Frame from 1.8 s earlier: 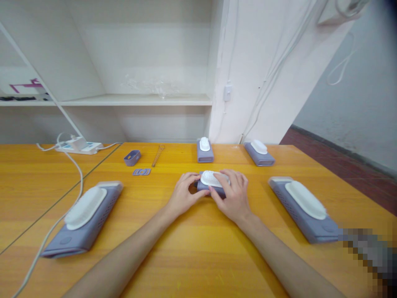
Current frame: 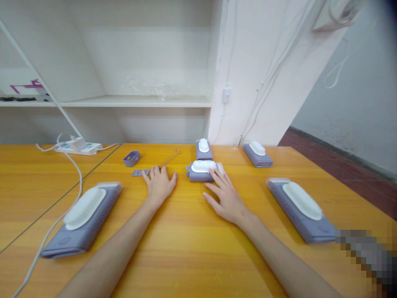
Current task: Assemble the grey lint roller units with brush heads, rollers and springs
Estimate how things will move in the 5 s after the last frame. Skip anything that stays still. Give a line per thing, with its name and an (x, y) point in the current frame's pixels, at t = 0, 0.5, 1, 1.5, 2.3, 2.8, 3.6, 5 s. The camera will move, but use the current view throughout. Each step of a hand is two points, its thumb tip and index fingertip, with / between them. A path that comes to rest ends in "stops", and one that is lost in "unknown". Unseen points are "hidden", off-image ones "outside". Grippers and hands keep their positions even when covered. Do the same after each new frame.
metal coil spring: (171, 159) (163, 162) (199, 180) (205, 181) (229, 173) (206, 193) (221, 179) (224, 185)
flat grey slotted plate: (140, 173) (140, 173) (140, 173) (140, 173) (151, 171) (174, 177) (181, 180) (201, 187)
left hand: (174, 174)/(166, 168) (171, 168)/(171, 164) (189, 188)/(195, 188) (194, 193)/(199, 186) (178, 174)/(169, 170) (178, 176)/(170, 175) (186, 180)/(176, 179) (203, 185)/(204, 180)
right hand: (207, 195)/(204, 187) (206, 197)/(204, 186) (215, 187)/(208, 175) (215, 188)/(210, 175) (220, 186)/(215, 170) (208, 193)/(204, 181) (215, 187)/(227, 164) (209, 188)/(211, 181)

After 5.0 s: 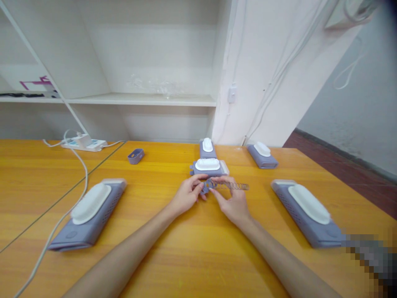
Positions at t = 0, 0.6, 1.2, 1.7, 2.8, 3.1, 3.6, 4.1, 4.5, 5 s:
right hand: (214, 188)/(216, 180) (214, 189)/(214, 180) (213, 190)/(214, 182) (214, 187)/(219, 179) (213, 189)/(219, 172) (212, 189)/(218, 179) (212, 190)/(215, 183) (211, 189)/(217, 183) (213, 187)/(218, 181) (214, 185)/(221, 179)

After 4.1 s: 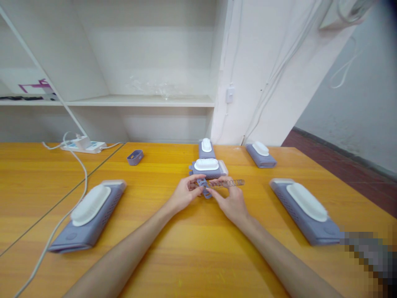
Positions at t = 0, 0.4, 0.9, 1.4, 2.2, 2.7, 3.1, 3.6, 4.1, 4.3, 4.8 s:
right hand: (210, 189)/(216, 182) (212, 187)/(217, 181) (212, 185)/(220, 179) (212, 186)/(220, 179) (209, 189)/(212, 185) (211, 187)/(213, 183) (212, 186)/(215, 180) (208, 192)/(208, 182) stops

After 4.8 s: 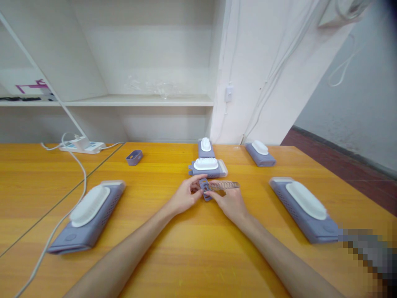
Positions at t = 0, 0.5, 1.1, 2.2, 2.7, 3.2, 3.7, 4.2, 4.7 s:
metal coil spring: (223, 186) (218, 188) (213, 186) (202, 178) (205, 180) (203, 172) (206, 172) (207, 189) (215, 177)

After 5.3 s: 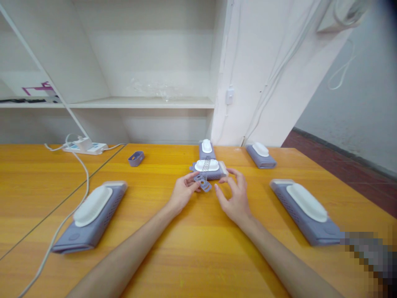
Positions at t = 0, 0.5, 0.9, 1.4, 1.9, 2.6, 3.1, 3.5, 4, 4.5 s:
metal coil spring: (206, 168) (224, 173) (221, 173) (224, 176) (227, 179) (231, 176) (233, 175) (236, 181) (226, 182) (223, 184)
flat grey slotted plate: (203, 183) (204, 189) (208, 171) (215, 170) (222, 166) (238, 158) (239, 158) (251, 177) (239, 172) (229, 173)
grey oval end cap: (136, 158) (136, 158) (136, 158) (138, 155) (151, 159) (210, 196) (215, 190) (214, 191) stops
left hand: (204, 182)/(201, 173) (204, 186)/(206, 177) (175, 167)/(172, 162) (156, 163)/(142, 154) (155, 165)/(150, 163) (207, 201)/(203, 202) (214, 198)/(212, 183) (215, 200)/(213, 181) stops
right hand: (217, 186)/(217, 182) (219, 190)/(209, 182) (223, 188)/(217, 173) (227, 187)/(215, 176) (226, 183)/(232, 166) (227, 177)/(234, 170) (228, 178)/(240, 174) (227, 180)/(230, 177) (218, 185)/(223, 181) (214, 186)/(221, 185)

